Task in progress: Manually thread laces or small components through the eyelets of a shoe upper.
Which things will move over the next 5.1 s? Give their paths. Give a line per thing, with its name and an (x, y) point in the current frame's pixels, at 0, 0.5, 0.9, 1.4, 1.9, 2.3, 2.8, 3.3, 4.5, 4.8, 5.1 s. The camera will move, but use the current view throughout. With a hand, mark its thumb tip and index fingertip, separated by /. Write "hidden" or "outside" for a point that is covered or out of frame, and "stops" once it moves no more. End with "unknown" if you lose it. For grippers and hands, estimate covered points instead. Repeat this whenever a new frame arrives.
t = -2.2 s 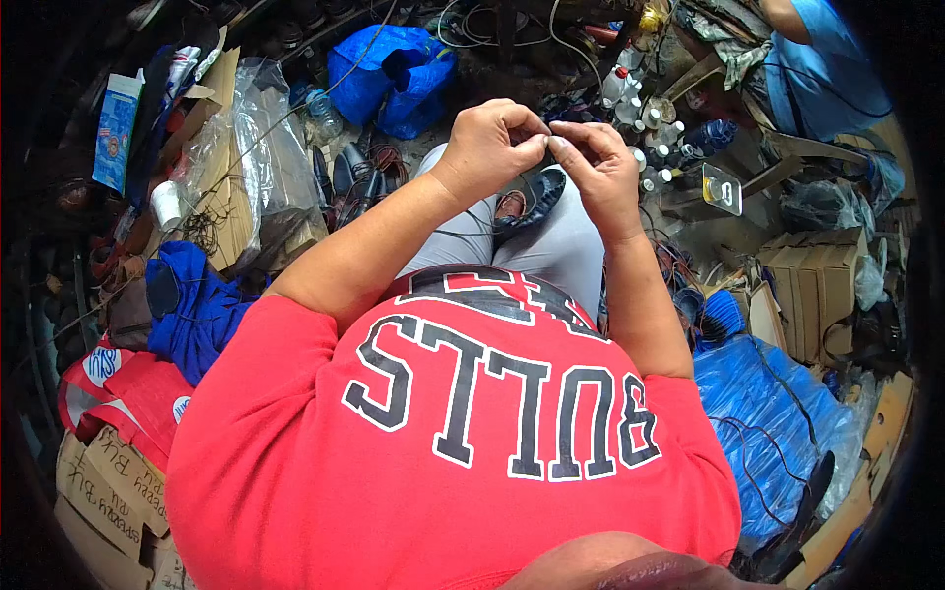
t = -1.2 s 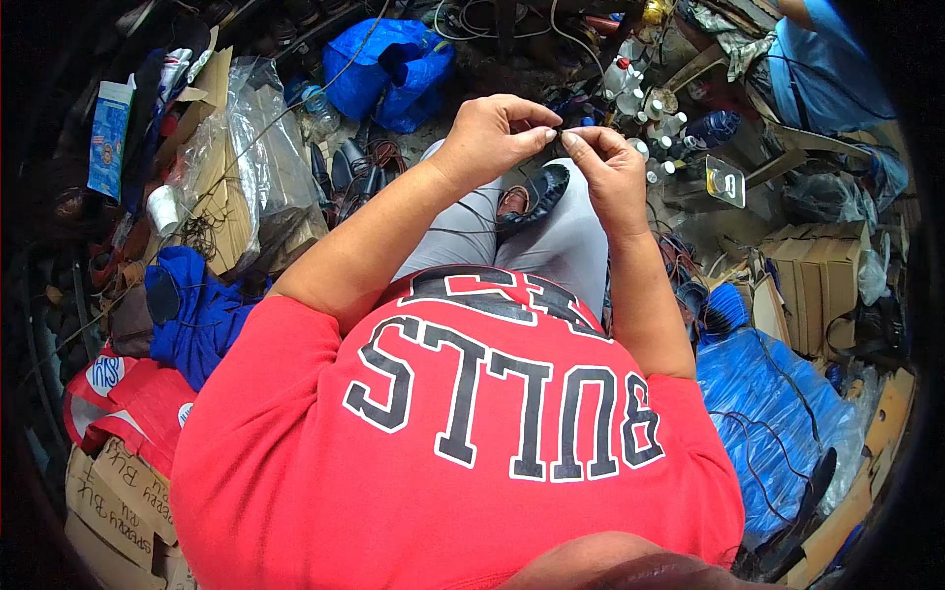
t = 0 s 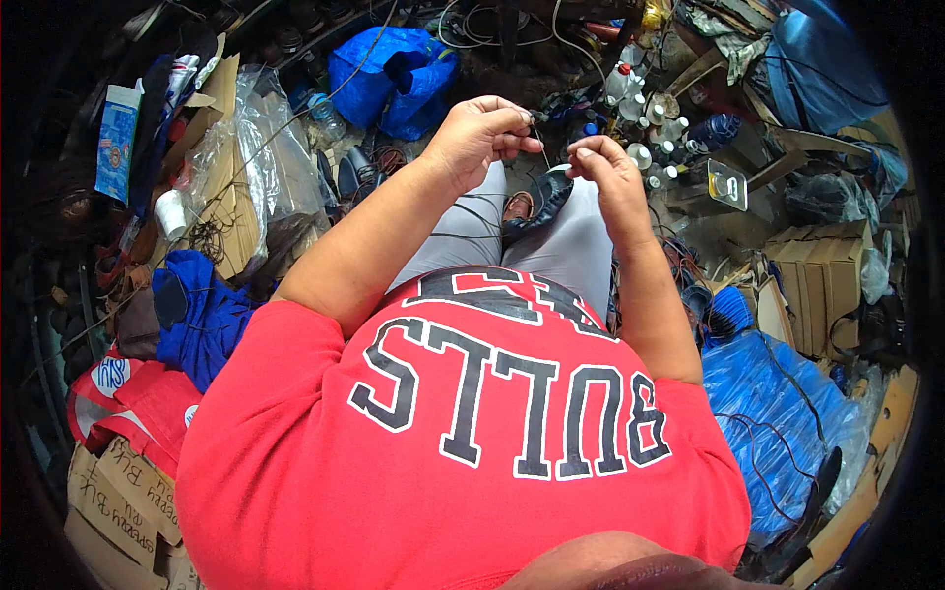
thin black lace: (542, 146) (560, 138) (567, 140) (566, 135) (565, 137) (559, 138) (555, 145) (556, 146) stops
left hand: (525, 116)/(527, 117) (551, 135)/(551, 133) (560, 137)/(559, 135) (550, 124)/(559, 118) (552, 131)/(556, 129) (546, 136)/(547, 122) (543, 146)/(545, 135) (535, 131)/(544, 128) (539, 148)/(545, 142) stops
right hand: (582, 151)/(569, 149) (569, 145)/(555, 148) (572, 151)/(565, 148) (573, 146)/(560, 149) (569, 148)/(555, 152) (567, 149)/(553, 153) (561, 153)/(546, 161) (558, 156)/(543, 160) (556, 162)/(542, 166) stops

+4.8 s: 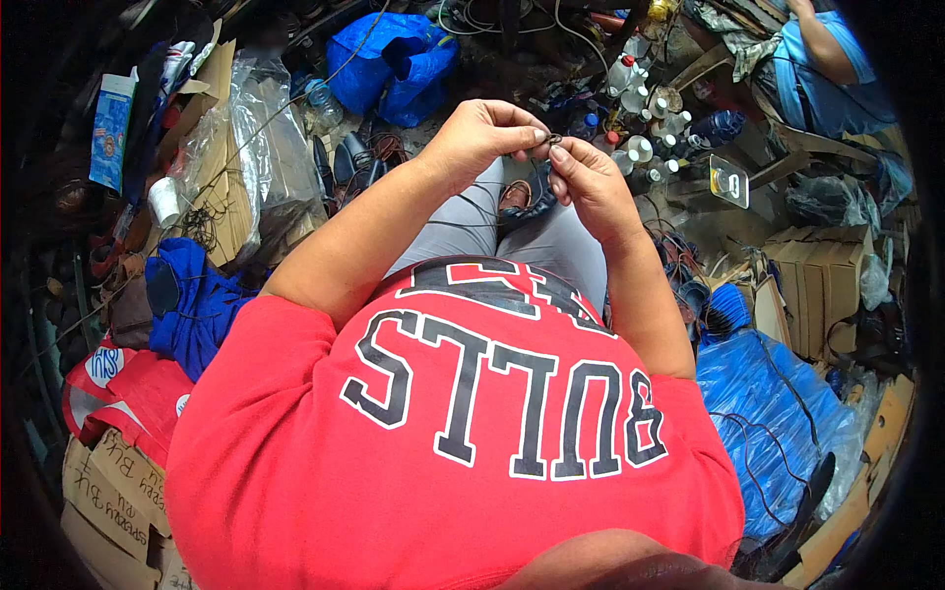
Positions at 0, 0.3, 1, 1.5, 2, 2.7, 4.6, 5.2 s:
left hand: (544, 136)/(547, 133) (545, 136)/(548, 133) (547, 139)/(548, 137) (545, 136)/(546, 135) (546, 131)/(547, 131) (533, 115)/(541, 120) (543, 132)/(547, 126) (543, 129)/(544, 127)
right hand: (556, 152)/(541, 154) (558, 153)/(540, 153) (560, 144)/(559, 140) (559, 146)/(557, 139) (563, 142)/(561, 130) (564, 147)/(550, 147) (556, 154)/(543, 154) (557, 155)/(544, 155)

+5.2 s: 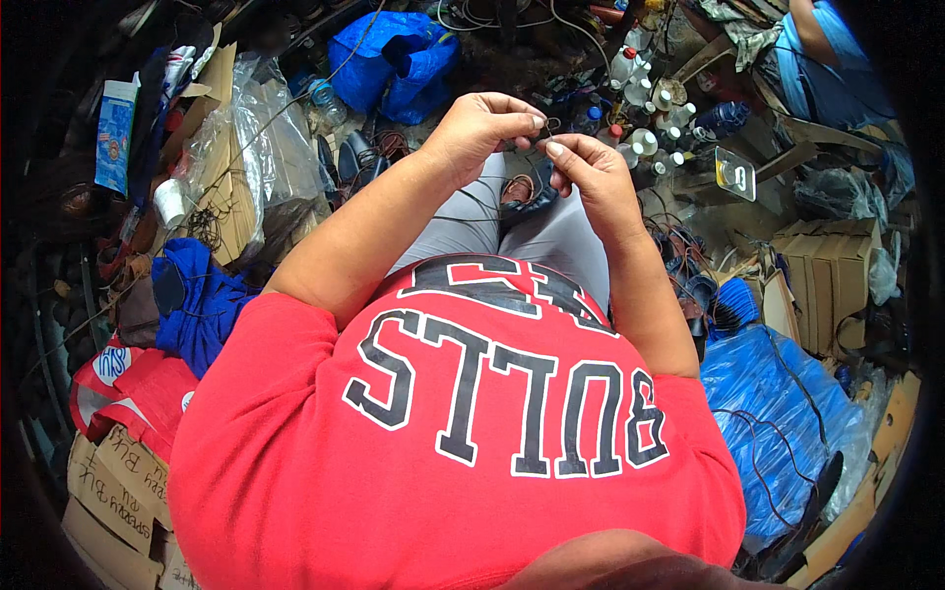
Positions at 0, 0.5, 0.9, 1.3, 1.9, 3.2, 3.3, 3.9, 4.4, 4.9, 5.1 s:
left hand: (540, 121)/(541, 119) (546, 133)/(545, 133) (550, 130)/(546, 130) (529, 111)/(537, 106) (542, 130)/(545, 129) (547, 128)/(549, 127) (547, 128)/(548, 126) (548, 119)/(555, 110) (548, 130)/(550, 124) (539, 122)/(551, 117) (548, 127)/(561, 122)

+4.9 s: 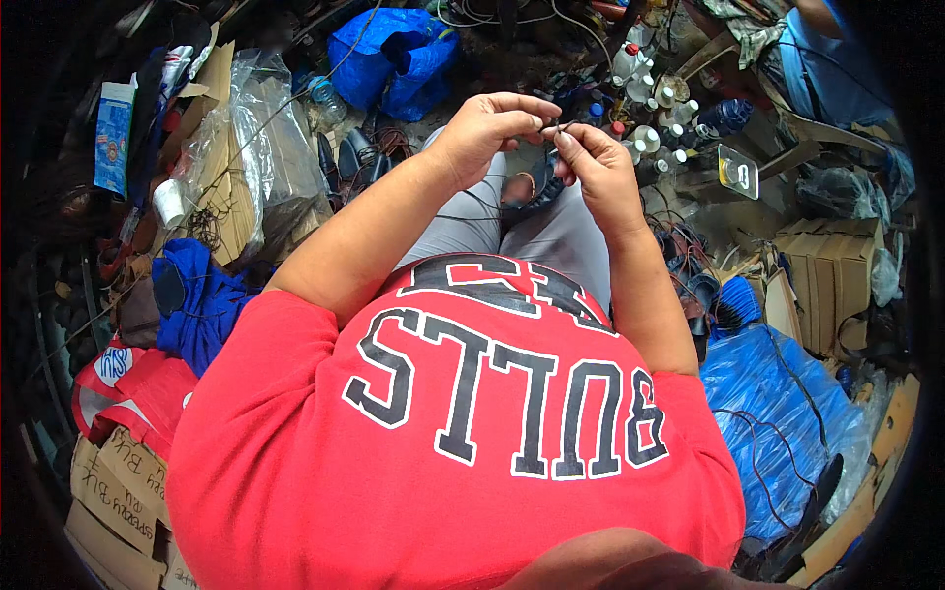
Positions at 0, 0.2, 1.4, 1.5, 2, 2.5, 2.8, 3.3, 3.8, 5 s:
left hand: (539, 121)/(551, 115) (548, 125)/(562, 120) (556, 119)/(553, 120) (556, 119)/(553, 121) (545, 111)/(557, 108) (553, 117)/(556, 118) (545, 111)/(546, 110) (555, 126)/(555, 124) (549, 112)/(548, 113) (557, 113)/(561, 111)
right hand: (561, 139)/(551, 139) (566, 138)/(553, 139) (572, 131)/(560, 135) (572, 130)/(560, 135) (576, 129)/(559, 134) (576, 135)/(558, 140) (591, 136)/(595, 133) (573, 132)/(573, 122) (592, 120)/(581, 112) (576, 130)/(567, 131)

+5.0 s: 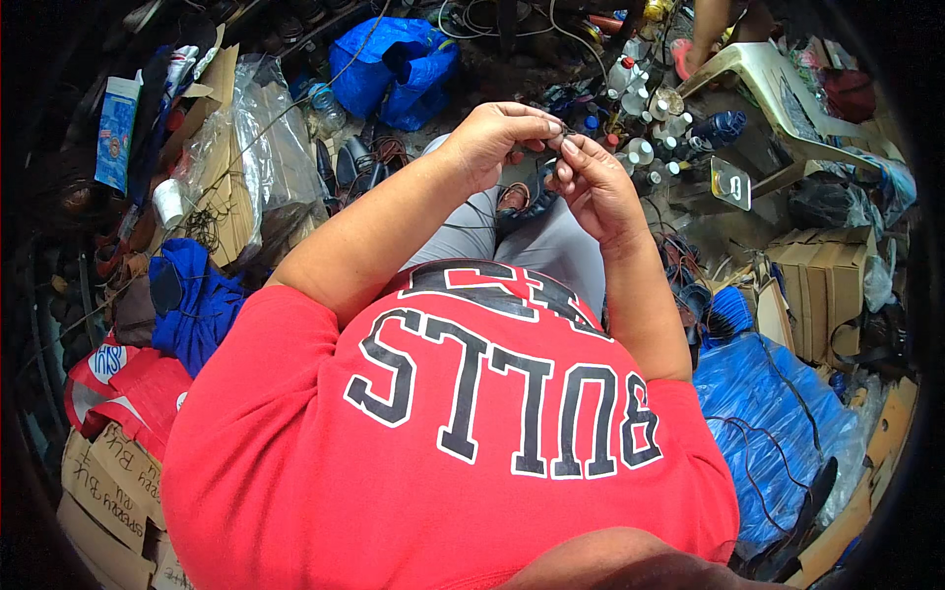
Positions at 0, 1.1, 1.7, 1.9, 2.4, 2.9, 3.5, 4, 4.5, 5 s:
right hand: (571, 142)/(562, 143) (568, 144)/(558, 140) (573, 137)/(564, 133) (583, 135)/(569, 132) (578, 140)/(562, 139) (594, 141)/(591, 133) (578, 140)/(576, 139) (599, 149)/(587, 143) (578, 150)/(566, 142) (574, 147)/(563, 144)

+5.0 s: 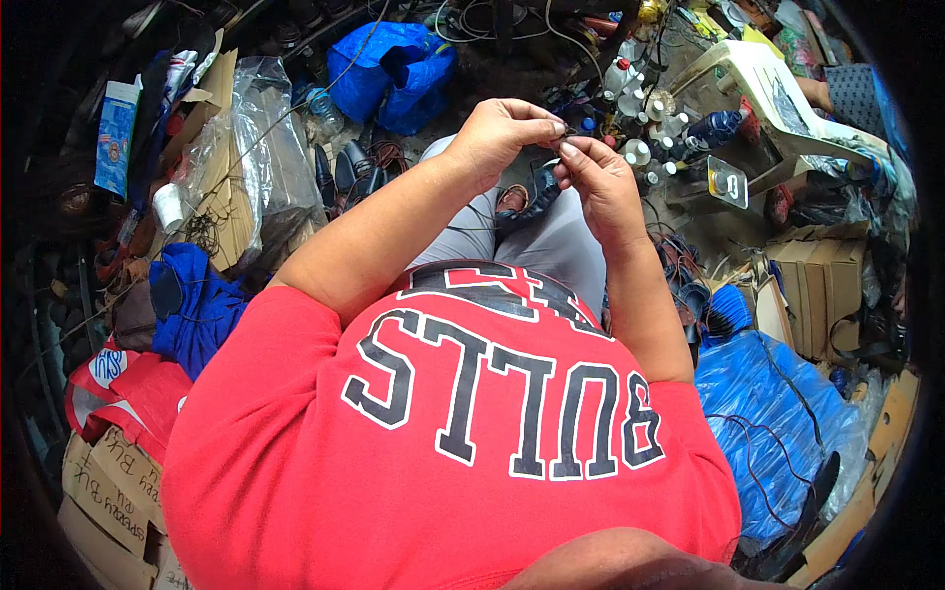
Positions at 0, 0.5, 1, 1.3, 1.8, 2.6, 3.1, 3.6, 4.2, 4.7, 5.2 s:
thin black lace: (565, 136) (568, 140) (590, 128) (590, 126) (591, 129) (580, 152) (573, 150) (575, 149) (567, 146) (573, 147) (575, 143)
left hand: (562, 126)/(563, 125) (561, 132)/(559, 133) (587, 121)/(580, 125) (586, 118)/(580, 123) (578, 112)/(586, 112) (570, 134)/(567, 133) (570, 150)/(566, 147) (568, 146)/(566, 147) (562, 134)/(567, 132) (565, 140)/(566, 140) (573, 139)/(565, 141)
right hand: (570, 147)/(559, 144) (569, 151)/(555, 149) (583, 136)/(571, 132) (582, 135)/(572, 130) (598, 137)/(578, 136) (617, 158)/(596, 159) (583, 151)/(579, 147) (589, 151)/(580, 142) (575, 157)/(565, 156) stops

